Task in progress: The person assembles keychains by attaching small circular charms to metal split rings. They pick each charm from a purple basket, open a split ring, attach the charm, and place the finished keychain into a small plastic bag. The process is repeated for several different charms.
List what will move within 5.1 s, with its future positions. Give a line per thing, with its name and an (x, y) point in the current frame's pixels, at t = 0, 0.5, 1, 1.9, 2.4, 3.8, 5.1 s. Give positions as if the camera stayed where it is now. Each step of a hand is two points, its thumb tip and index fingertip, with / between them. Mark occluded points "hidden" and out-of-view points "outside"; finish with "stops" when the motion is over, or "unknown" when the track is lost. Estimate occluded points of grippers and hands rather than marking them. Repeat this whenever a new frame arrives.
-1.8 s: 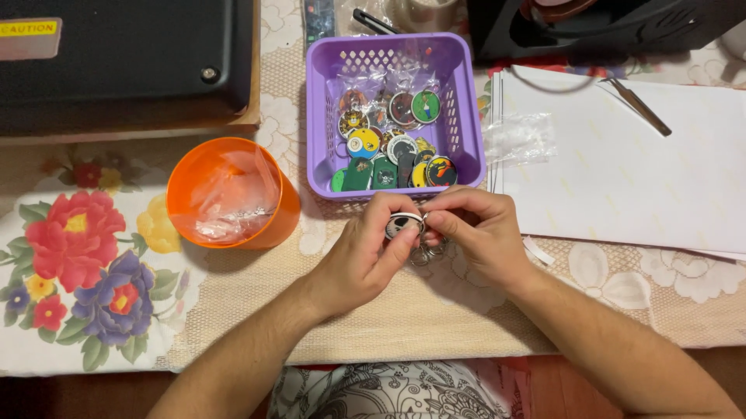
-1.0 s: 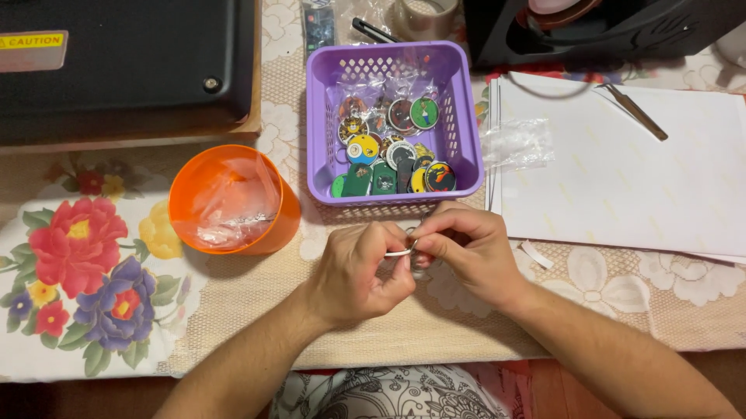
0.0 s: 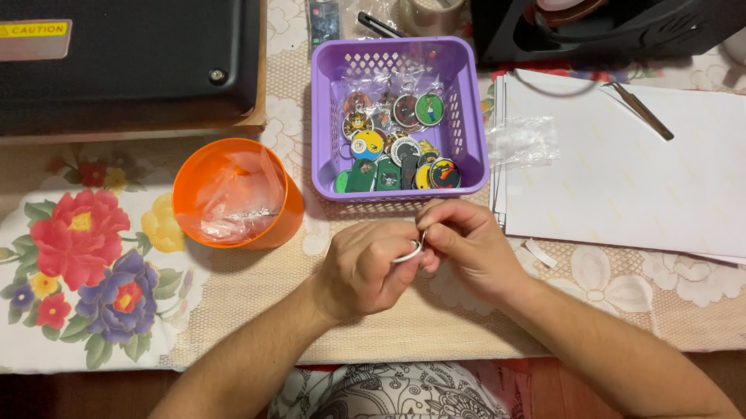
round white skull-face charm: (408, 254) (421, 248) (415, 248) (442, 244) hidden hidden hidden
metal split ring: (422, 237) (429, 227) (432, 233) (436, 223) hidden hidden hidden
small clear plastic bag: (523, 140) (523, 140) (523, 140) (523, 140) (523, 140) (411, 231) (388, 227)
left hand: (426, 256)/(413, 249) (428, 253)/(428, 246) (436, 249)/(431, 244) (442, 260)/(441, 250) (434, 251)/(435, 239) (412, 222)/(416, 208) (391, 203)/(383, 191)
right hand: (427, 227)/(421, 228) (425, 225)/(427, 235) (431, 231)/(434, 239) (441, 214)/(435, 214) (553, 111)/(577, 115) (421, 237)/(425, 215) (447, 290)/(432, 266)

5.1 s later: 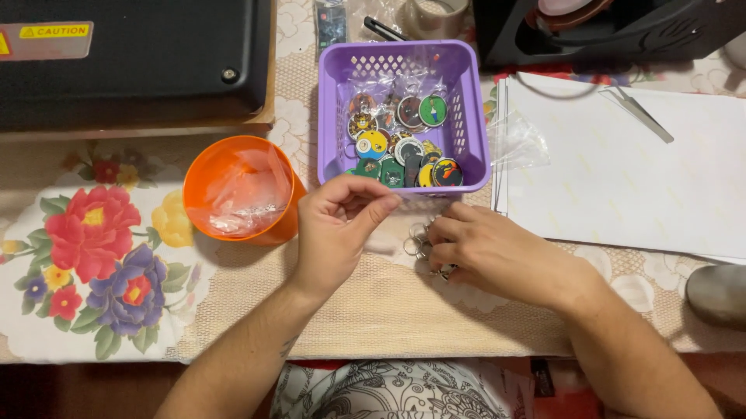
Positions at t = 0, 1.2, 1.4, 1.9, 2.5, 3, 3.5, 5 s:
round white skull-face charm: hidden (478, 203) (471, 229) (454, 242) (445, 230) (492, 244) (467, 260) hidden
metal split ring: hidden hidden hidden (494, 231) (476, 215) (538, 236) (504, 260) hidden
small clear plastic bag: (394, 221) (423, 213) (426, 213) (431, 218) (431, 227) (431, 229) (437, 237) (427, 226)
left hand: (397, 198)/(389, 187) (409, 207)/(404, 195) (408, 215)/(400, 202) (418, 228)/(412, 214) (420, 231)/(413, 214) (412, 237)/(408, 222) (411, 272)/(418, 258) (414, 217)/(416, 202)
right hand: (451, 285)/(436, 262) (484, 213)/(497, 187) (477, 229)/(490, 220) (469, 246)/(475, 239) (453, 231)/(457, 227) (510, 244)/(517, 240) (476, 272)/(477, 262) (426, 249)/(428, 208)

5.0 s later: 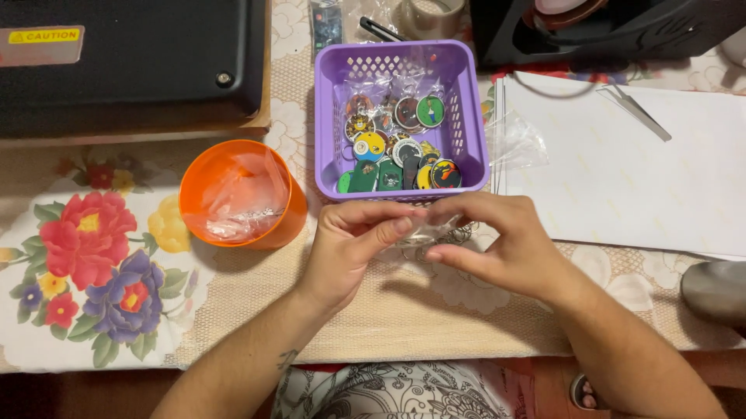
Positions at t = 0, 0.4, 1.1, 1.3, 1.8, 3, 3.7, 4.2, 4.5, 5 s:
round white skull-face charm: hidden (453, 193) (381, 116) (382, 124) stops
round black, red and yellow charm: (444, 175) (444, 175) (444, 175) (444, 175) (443, 177) (410, 234) (407, 232) (392, 226) (400, 245) (400, 256)
small clear plastic bag: (427, 229) (452, 178) (381, 102) stops
left hand: (413, 221)/(415, 205) (392, 213)/(391, 202) (421, 250)/(424, 245) (423, 247)/(426, 245) (428, 248)/(435, 245) (427, 250)/(420, 229) (422, 241)/(430, 228) (415, 228)/(415, 215) (434, 244)/(429, 231) (431, 252)/(430, 251)
right hand: (426, 253)/(427, 211) (461, 162)/(460, 156) (383, 83)/(389, 60) (402, 72)/(407, 53) (448, 175)/(443, 166) (492, 197)/(487, 187) (456, 254)/(462, 246) (430, 238)/(437, 227) (431, 231)/(446, 205) (432, 238)/(432, 234)

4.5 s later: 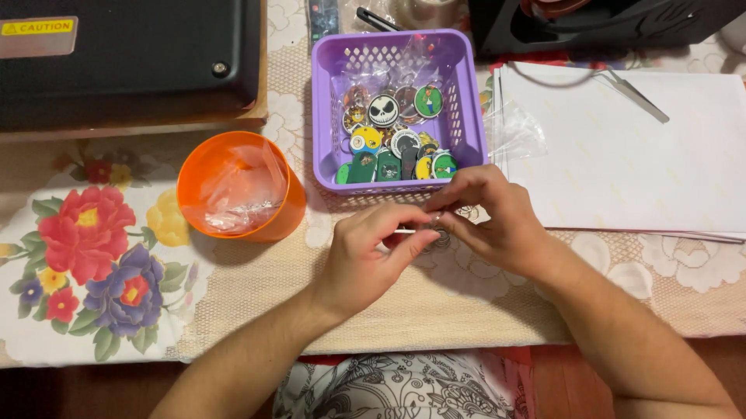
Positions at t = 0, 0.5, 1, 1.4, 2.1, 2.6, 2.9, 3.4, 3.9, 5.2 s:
round black, red and yellow charm: (402, 232) (404, 242) (392, 233) (411, 221) (412, 221) (411, 220) (411, 220) (413, 225) (413, 232) (409, 212)
left hand: (437, 229)/(431, 215) (433, 236)/(433, 234) (433, 241)/(430, 232) (422, 229)/(426, 223) (412, 226)/(416, 212) (417, 225)/(419, 212) (416, 229)/(418, 211) (425, 236)/(426, 218) (427, 246)/(422, 226) (418, 214)/(420, 207)
right hand: (434, 216)/(448, 190) (434, 222)/(435, 218) (439, 225)/(438, 212) (436, 215)/(433, 208) (434, 220)/(432, 211) (433, 220)/(430, 212) (433, 218)/(430, 210) (435, 220)/(429, 211) (437, 226)/(431, 219) (435, 213)/(438, 201)

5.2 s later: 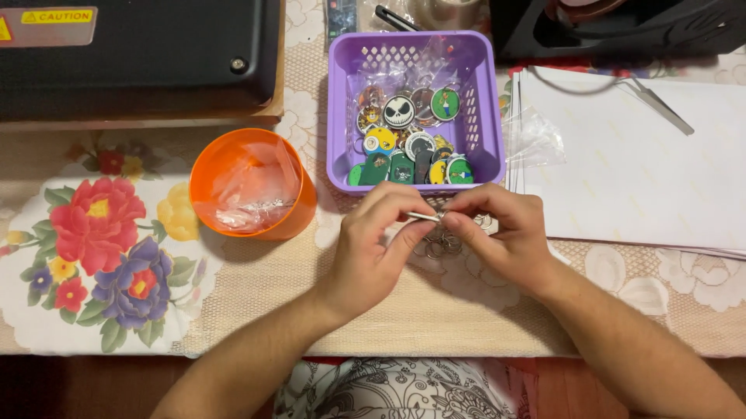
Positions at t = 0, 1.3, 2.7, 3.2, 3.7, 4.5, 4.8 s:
round black, red and yellow charm: (423, 216) (427, 232) (435, 235) (595, 143) (598, 132) (602, 116) (523, 202)
metal split ring: (442, 216) (445, 220) (451, 221) (599, 132) hidden hidden hidden
small clear plastic bag: (535, 140) (535, 140) (535, 140) (535, 140) (527, 135) (554, 97) (451, 209)
left hand: (430, 217)/(432, 211) (441, 239)/(438, 231) (450, 244)/(446, 235) (439, 229)/(442, 210) (438, 228)/(442, 215) (437, 227)/(442, 213) (445, 239)/(432, 181)
right hand: (446, 217)/(449, 205) (445, 217)/(445, 216) (454, 215)/(455, 218) (605, 108)/(596, 101) (524, 136)/(545, 139) (560, 98)/(586, 87) (468, 228)/(480, 175)

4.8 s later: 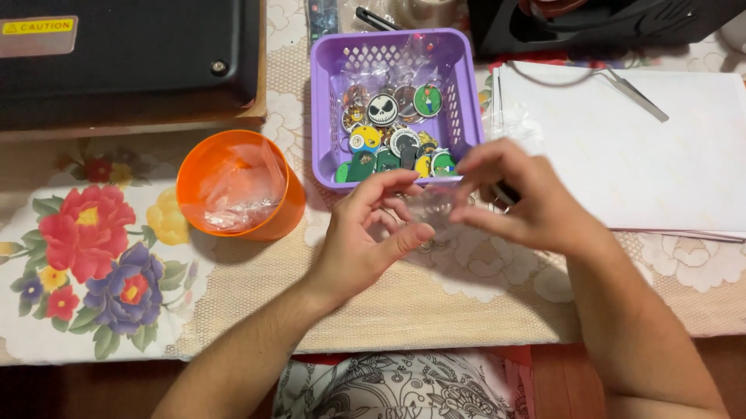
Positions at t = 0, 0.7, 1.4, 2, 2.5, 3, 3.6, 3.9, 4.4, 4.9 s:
round black, red and yellow charm: (505, 193) (619, 112) (604, 107) (540, 154) (482, 195) (474, 210) (457, 220) (510, 193) (479, 200) (478, 195)
small clear plastic bag: (434, 203) (435, 198) (403, 173) (389, 165) (384, 170) (387, 174) (383, 180) (378, 178) (401, 181) (410, 198)
small clear plastic bag: (516, 128) (516, 128) (538, 96) (487, 134) (430, 169) (414, 209) (404, 220) (420, 217) (408, 211) (413, 221)
left hand: (430, 233)/(416, 177) (391, 195)/(379, 183) (400, 202)/(394, 194) (400, 199)/(407, 162) (389, 188)/(400, 162) (386, 185)/(405, 166) (373, 180)/(394, 182) (366, 177)/(395, 184) (395, 179)/(430, 205) (407, 198)/(431, 183)
right hand: (454, 222)/(462, 169) (567, 93)/(579, 90) (554, 94)/(563, 95) (492, 154)/(505, 153) (448, 176)/(459, 176) (435, 195)/(442, 212) (401, 209)/(416, 219) (480, 169)/(460, 187) (426, 183)/(439, 199) (429, 189)/(427, 198)

